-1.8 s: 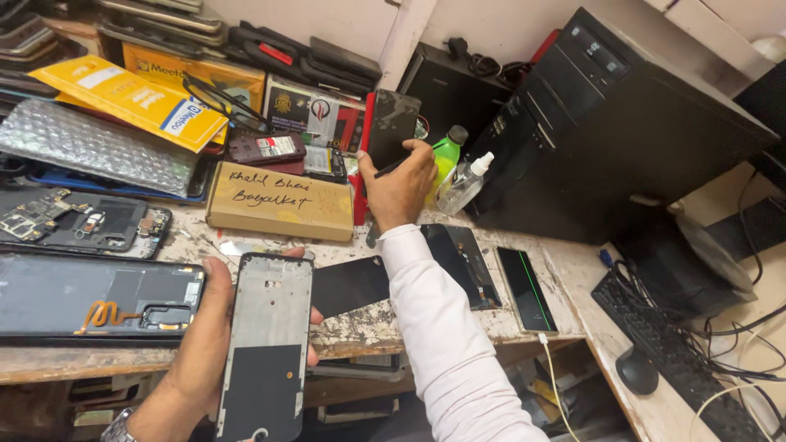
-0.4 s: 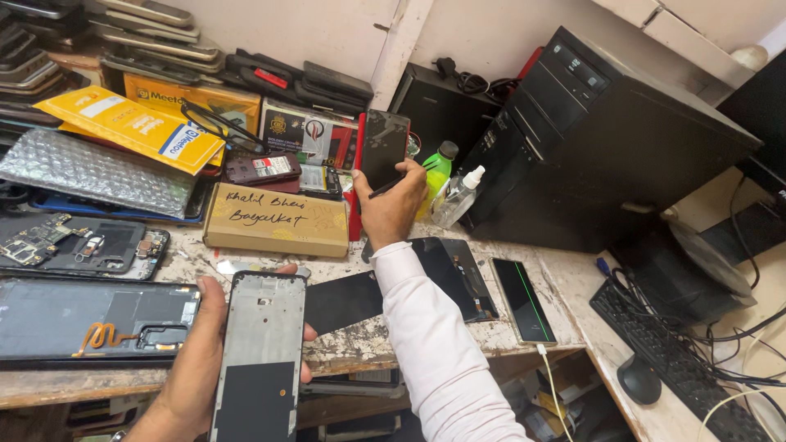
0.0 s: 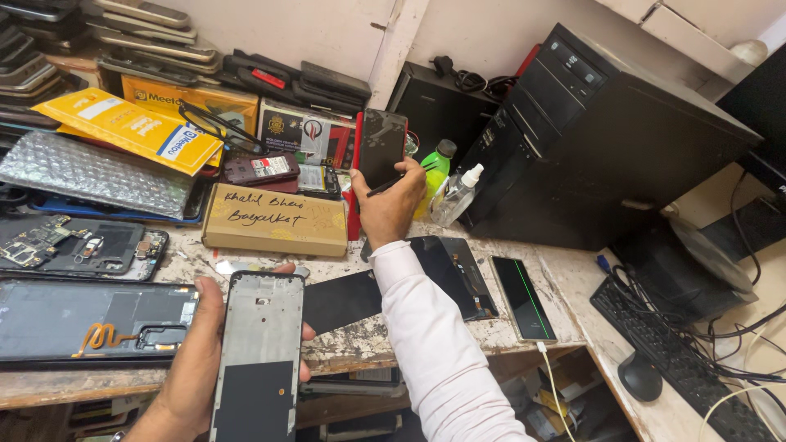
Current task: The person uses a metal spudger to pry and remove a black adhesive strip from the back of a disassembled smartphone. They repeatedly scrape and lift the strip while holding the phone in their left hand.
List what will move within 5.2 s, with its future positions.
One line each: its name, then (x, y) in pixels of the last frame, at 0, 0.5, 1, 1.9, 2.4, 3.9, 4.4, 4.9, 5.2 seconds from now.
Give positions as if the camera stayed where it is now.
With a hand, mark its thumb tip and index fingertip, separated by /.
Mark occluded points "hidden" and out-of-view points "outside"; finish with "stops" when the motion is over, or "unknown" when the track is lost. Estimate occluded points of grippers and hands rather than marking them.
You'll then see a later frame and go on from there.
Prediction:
grey and black phone midframe: (260, 360) (260, 361) (254, 364) (265, 370) (262, 363) (266, 371) (289, 338) (289, 353) (285, 356)
black metal tweezers (spudger): (386, 187) (385, 187) (425, 222) (343, 273) (330, 267) (322, 309) (381, 328) (378, 311) (359, 290)
left hand: (199, 283)/(289, 273) (199, 278)/(290, 270) (199, 274)/(296, 274) (237, 272)/(313, 306) (240, 268)/(315, 306) (251, 264)/(321, 309) (231, 266)/(308, 270) (243, 259)/(333, 270) (246, 255)/(337, 282)
right hand: (353, 173)/(399, 163) (352, 172)/(400, 161) (421, 204)/(394, 203) (289, 275)/(315, 267) (288, 272)/(301, 253) (304, 295)/(304, 293) (353, 314)/(368, 305) (346, 304)/(353, 285) (327, 282)/(344, 271)

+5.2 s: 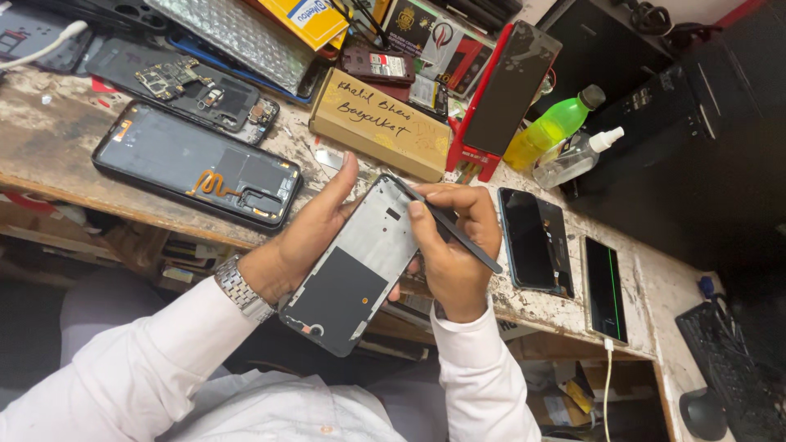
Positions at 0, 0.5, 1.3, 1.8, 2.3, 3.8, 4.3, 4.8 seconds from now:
grey and black phone midframe: (357, 265) (354, 264) (353, 267) (352, 264) (351, 262) (367, 241) (364, 238) (354, 232)
black metal tweezers (spudger): (447, 226) (442, 222) (447, 225) (439, 235) (427, 269) (343, 347) (357, 335) (429, 303)
left hand: (346, 154)/(424, 210) (345, 153)/(427, 191) (346, 152)/(423, 213) (339, 146)/(426, 199) (331, 141)/(414, 159) (332, 131)/(406, 146) (326, 134)/(392, 147) (310, 141)/(393, 157)
right hand: (417, 207)/(437, 201) (409, 206)/(426, 200) (407, 213)/(423, 209) (391, 226)/(410, 223) (376, 238)/(394, 238) (319, 303)/(332, 310) (317, 320)/(337, 316) (430, 310)/(435, 291)

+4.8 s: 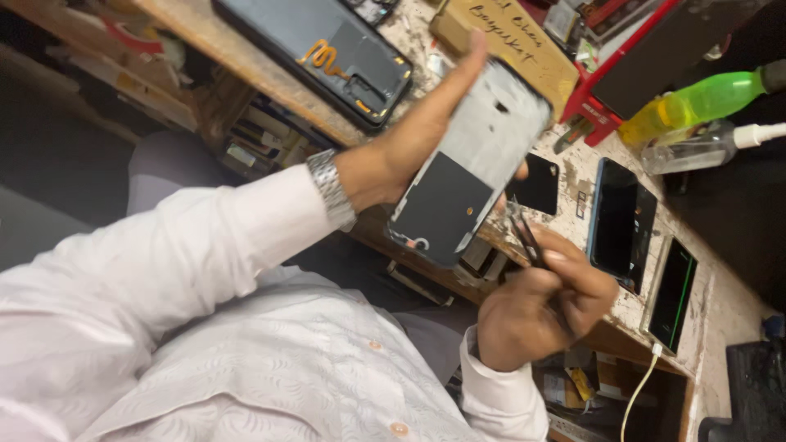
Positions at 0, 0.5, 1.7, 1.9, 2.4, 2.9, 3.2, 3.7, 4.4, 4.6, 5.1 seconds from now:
grey and black phone midframe: (468, 163) (452, 98) (411, 246) (411, 244) (409, 244) (408, 246) (409, 248) (410, 247) (410, 246) (407, 242) (399, 239)
black metal tweezers (spudger): (539, 264) (545, 261) (564, 226) (543, 248) (505, 270) (490, 270) (490, 272) (485, 276) (485, 271) (492, 260) (498, 251)
left hand: (467, 39)/(538, 89) (399, 105)/(455, 13) (402, 182)/(459, 217) (397, 188)/(448, 225) (397, 192)/(440, 218) (396, 195)/(439, 218) (395, 197)/(435, 219) (394, 196)/(435, 212) (398, 194)/(438, 202) (398, 192)/(440, 211) (392, 182)/(440, 221)
right hand: (542, 271)/(546, 253) (538, 242)/(510, 222) (583, 219)/(544, 201) (520, 224)/(524, 208) (481, 231)/(489, 224) (473, 227)/(482, 217) (472, 228)/(483, 215) (472, 227)/(482, 213) (474, 227)/(481, 214) (476, 220)/(485, 210) (476, 217)/(484, 209)

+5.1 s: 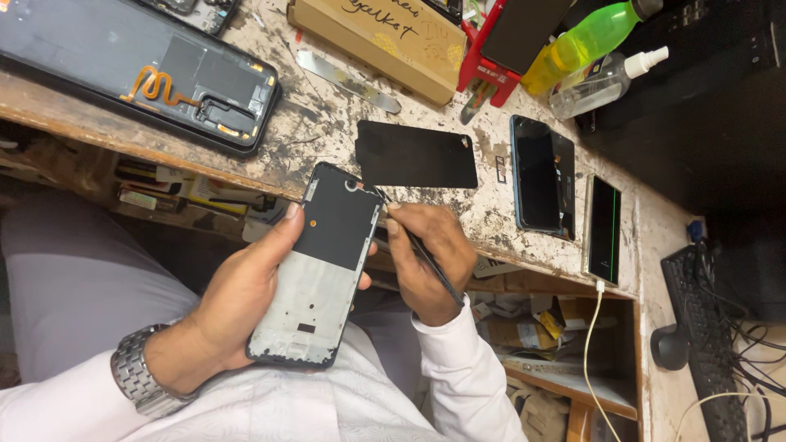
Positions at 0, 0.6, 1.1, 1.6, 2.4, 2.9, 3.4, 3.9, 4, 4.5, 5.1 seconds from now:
grey and black phone midframe: (317, 264) (315, 266) (330, 277) (327, 280) (323, 281) (321, 274) (323, 270) (330, 268) (330, 269) (329, 278) (326, 277)
black metal tweezers (spudger): (420, 249) (420, 247) (454, 213) (459, 207) (450, 214) (446, 212) (420, 232) (470, 210) (464, 209) (444, 208) (430, 191)
left hand: (291, 208)/(357, 232) (291, 207)/(361, 234) (307, 222)/(368, 227) (306, 221)/(370, 230) (305, 219)/(371, 235) (300, 214)/(364, 228) (303, 214)/(359, 221) (310, 199)/(379, 226) (311, 199)/(381, 227) (316, 212)/(379, 240) (313, 216)/(366, 233)
right hand: (392, 220)/(395, 211) (395, 224)/(398, 214) (413, 208)/(419, 199) (408, 204)/(428, 199) (392, 195)/(420, 195) (396, 200)/(419, 195) (413, 206)/(416, 199) (430, 192)/(451, 189) (422, 196)/(443, 191) (396, 189)/(420, 185) (373, 179)/(401, 173)

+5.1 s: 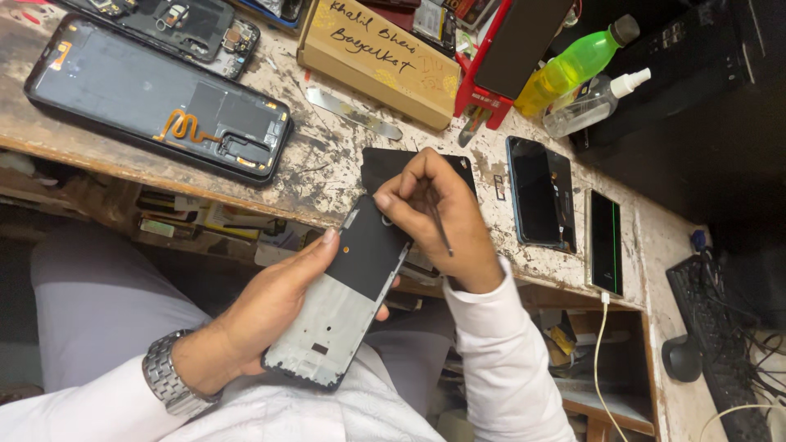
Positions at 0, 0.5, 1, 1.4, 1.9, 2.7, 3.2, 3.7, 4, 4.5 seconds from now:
grey and black phone midframe: (340, 290) (340, 295) (344, 301) (339, 306) (331, 302) (386, 207) (360, 269) (331, 284) stops
black metal tweezers (spudger): (434, 207) (441, 195) (432, 212) (411, 220) (401, 239) (645, 251) (503, 245) (428, 231) (424, 227) (420, 234)
left hand: (327, 233)/(376, 248) (327, 235)/(378, 253) (327, 230)/(391, 273) (310, 216)/(390, 259) (303, 208)/(385, 255) (306, 127)/(425, 135) (318, 168)/(413, 205) (303, 198)/(378, 229) stops
right hand: (381, 199)/(406, 192) (394, 177)/(419, 184) (381, 207)/(401, 197) (361, 231)/(392, 202) (341, 245)/(375, 207) (634, 222)/(601, 206) (485, 227)/(497, 211) (390, 221)/(396, 211) (385, 218)/(389, 209) (380, 226)/(383, 217)

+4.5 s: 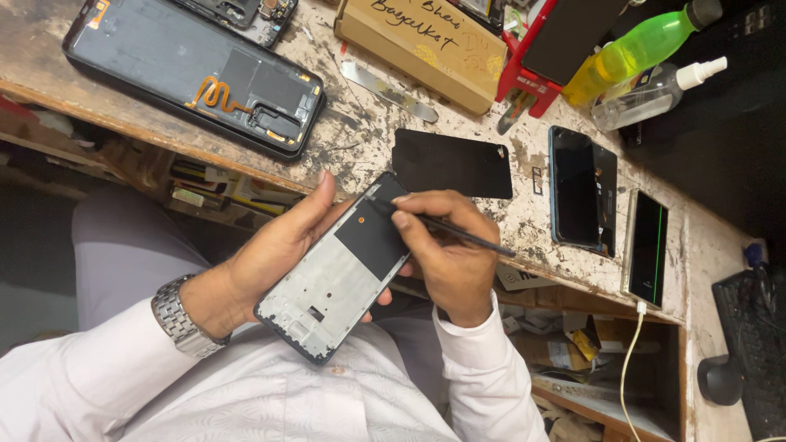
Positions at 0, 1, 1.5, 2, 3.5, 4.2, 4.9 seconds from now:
grey and black phone midframe: (343, 268) (343, 268) (341, 266) (355, 258) (413, 136) (365, 116) (324, 150)
black metal tweezers (spudger): (445, 226) (452, 228) (425, 248) (387, 280) (491, 246) (488, 293) (434, 255)
left hand: (323, 174)/(398, 216) (316, 168)/(398, 221) (308, 166)/(395, 219) (319, 154)/(410, 206) (364, 50)/(447, 82) (266, 39)/(381, 40) (248, 199)/(319, 80)
right hand: (403, 215)/(407, 205) (393, 218)/(396, 209) (363, 245)/(366, 235) (336, 273)/(341, 261) (430, 245)/(436, 240) (441, 246)/(459, 242) (379, 230)/(408, 219)

